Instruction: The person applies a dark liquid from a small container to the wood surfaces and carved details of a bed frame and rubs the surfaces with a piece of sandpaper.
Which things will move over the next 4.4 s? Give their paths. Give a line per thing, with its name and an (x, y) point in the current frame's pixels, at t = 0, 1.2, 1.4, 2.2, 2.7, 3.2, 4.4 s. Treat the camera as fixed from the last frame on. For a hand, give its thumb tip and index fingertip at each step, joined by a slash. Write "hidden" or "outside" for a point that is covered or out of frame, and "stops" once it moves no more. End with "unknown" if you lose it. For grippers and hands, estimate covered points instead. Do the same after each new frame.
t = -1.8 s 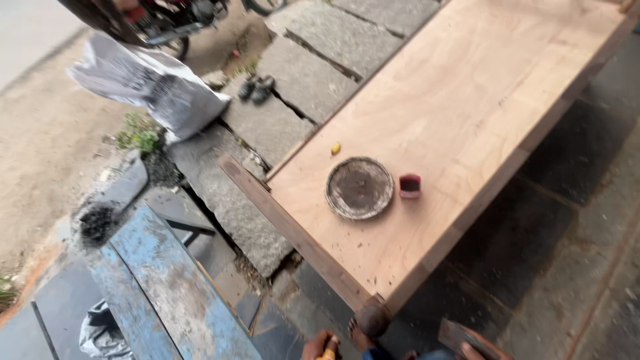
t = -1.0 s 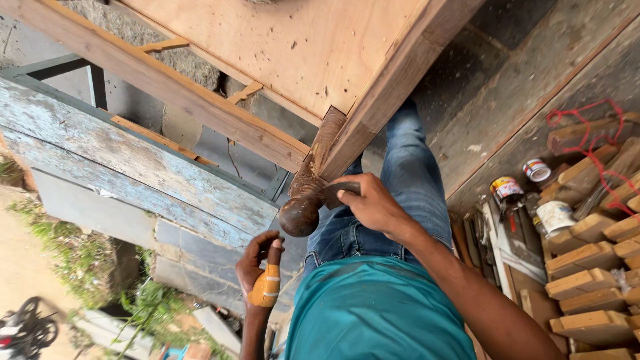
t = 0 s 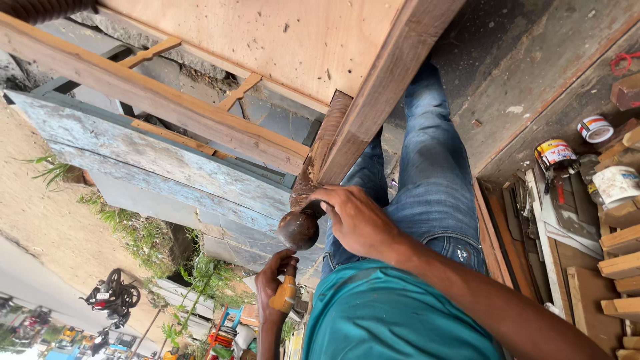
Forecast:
flat metal putty scraper: (314, 207) (310, 246) (310, 252) (332, 210) hidden hidden (317, 254)
left hand: (292, 262)/(293, 251) (290, 262)/(295, 249) (293, 262)/(294, 251) (297, 262)/(304, 255) (308, 257)/(313, 249) (304, 262)/(306, 254) (226, 229)/(228, 223)
right hand: (325, 207)/(313, 198) (332, 244)/(303, 234) (342, 264)/(311, 252) (334, 208)/(328, 199) (285, 261)/(281, 242) (256, 278)/(258, 259) (321, 282)/(316, 242)

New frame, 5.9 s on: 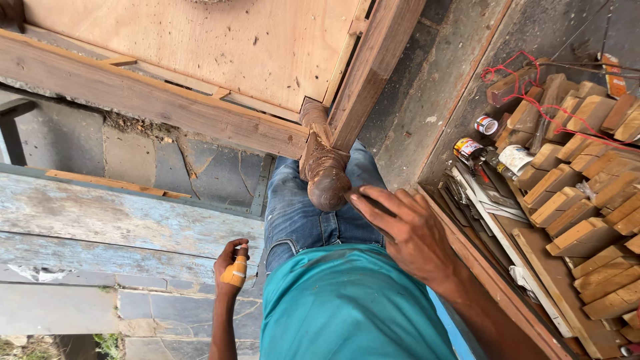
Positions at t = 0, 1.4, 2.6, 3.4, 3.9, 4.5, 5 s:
flat metal putty scraper: (368, 203) hidden hidden (437, 163) (330, 154) (299, 163) hidden
left hand: (245, 247)/(245, 242) (244, 241)/(243, 235) (284, 238)/(281, 233) (336, 210)/(328, 166) (244, 212)/(244, 190) (216, 234)/(215, 216) (223, 249)/(220, 236)
right hand: (384, 216)/(351, 195) (388, 173)/(360, 181) (354, 145)/(349, 139) (434, 167)/(426, 157) (335, 157)/(323, 144) (309, 166)/(302, 161) (283, 164)/(292, 166)

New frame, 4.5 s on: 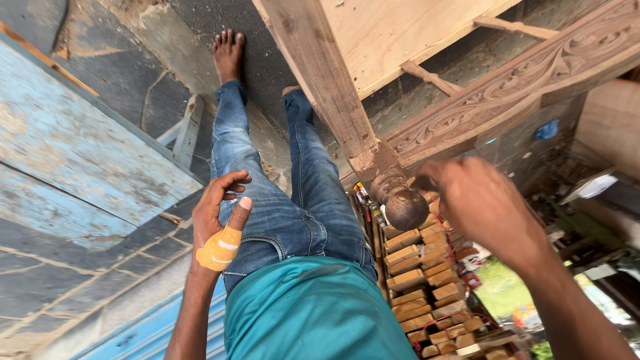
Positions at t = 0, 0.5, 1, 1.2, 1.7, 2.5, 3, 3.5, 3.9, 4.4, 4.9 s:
flat metal putty scraper: (424, 183) hidden hidden hidden hidden (365, 220) (361, 193) (359, 193) (362, 186) (374, 179) (378, 176)
left hand: (252, 200)/(245, 173) (215, 213)/(206, 192) (231, 229)/(224, 216) (248, 239)/(239, 226) (248, 254)/(242, 245) (244, 239)/(241, 230) (235, 240)/(233, 231) (236, 239)/(236, 231) (236, 236)/(237, 230) (225, 241)/(225, 233) (226, 240)/(226, 232)
right hand: (450, 196)/(422, 181) (410, 175)/(390, 174) (398, 214)/(379, 199) (411, 228)/(405, 213) (368, 217)/(366, 209) (375, 231)/(366, 215) (364, 190)/(357, 188) (367, 188)/(358, 192) (370, 191)/(365, 190) (378, 178)/(374, 176) (389, 172)/(375, 178)

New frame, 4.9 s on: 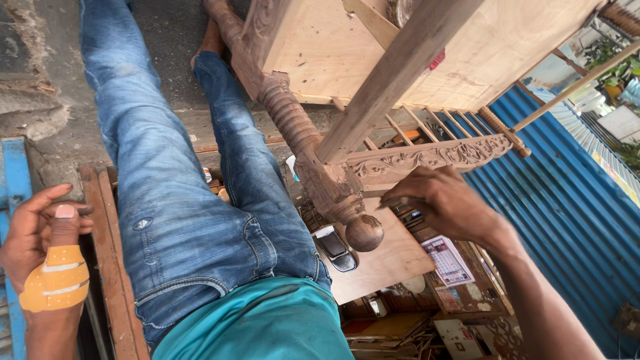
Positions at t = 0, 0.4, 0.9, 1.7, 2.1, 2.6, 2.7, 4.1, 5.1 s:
flat metal putty scraper: (393, 202) (381, 210) (394, 236) (399, 296) (325, 273) (335, 222) (339, 203) (321, 156) (331, 156)
left hand: (71, 208)/(66, 191) (76, 208)/(71, 189) (78, 205)/(71, 187) (131, 153)/(99, 167) (514, 123)/(508, 86) outside outside (453, 33)/outside (449, 34)/outside
right hand: (412, 204)/(386, 202) (395, 214)/(380, 208) (423, 258)/(390, 238) (411, 302)/(408, 282) (326, 286)/(326, 264) (344, 218)/(336, 208) (347, 199)/(338, 196) (323, 151)/(319, 160) (325, 154)/(326, 167)

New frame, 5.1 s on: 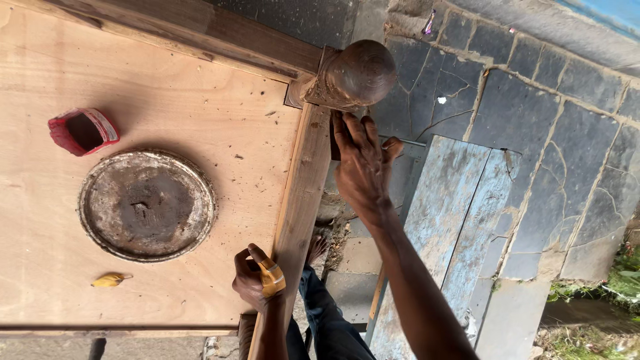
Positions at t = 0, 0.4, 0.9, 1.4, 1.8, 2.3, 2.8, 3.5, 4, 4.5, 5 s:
flat metal putty scraper: (336, 138) (327, 149) (177, 192) (200, 188) (223, 184) (260, 178) (303, 162) (296, 145) (324, 159) (304, 156) (310, 141)
left hand: (252, 242)/(256, 253) (252, 243)/(257, 253) (250, 249)/(257, 255) (248, 250)/(255, 257) (187, 306)/(198, 309) (251, 246)/(257, 253) (241, 260)/(251, 272) (247, 255)/(255, 272) (246, 254)/(254, 269) (243, 257)/(254, 273) (241, 256)/(252, 274)
right hand: (355, 156)/(338, 122) (340, 161)/(322, 136) (180, 196)/(177, 197) (146, 219)/(143, 218) (173, 229)/(166, 223) (263, 193)/(261, 169) (310, 179)/(302, 138) (300, 166)/(303, 120) (329, 167)/(314, 135) (315, 172)/(309, 128) (321, 156)/(307, 122)

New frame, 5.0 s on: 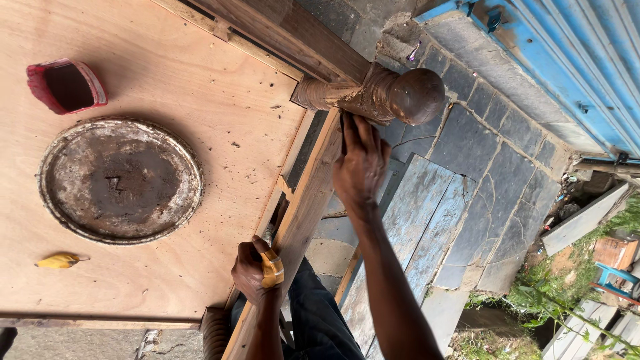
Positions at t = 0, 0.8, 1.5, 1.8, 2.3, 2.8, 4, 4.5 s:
flat metal putty scraper: (344, 134) (346, 140) (394, 162) (368, 161) (376, 144) (361, 127) (373, 119) (373, 122)
left hand: (255, 235)/(260, 254) (254, 236)/(260, 254) (257, 236)/(260, 254) (258, 236)/(259, 256) (244, 223)/(242, 240) (237, 187)/(242, 204) (236, 185)/(238, 202) (234, 184)/(234, 201)
right hand: (349, 150)/(346, 117) (377, 148)/(344, 134) (388, 163)/(388, 145) (370, 166)/(368, 154) (378, 156)/(365, 155) (357, 141)/(367, 116) (363, 122)/(373, 102) (366, 132)/(369, 116)

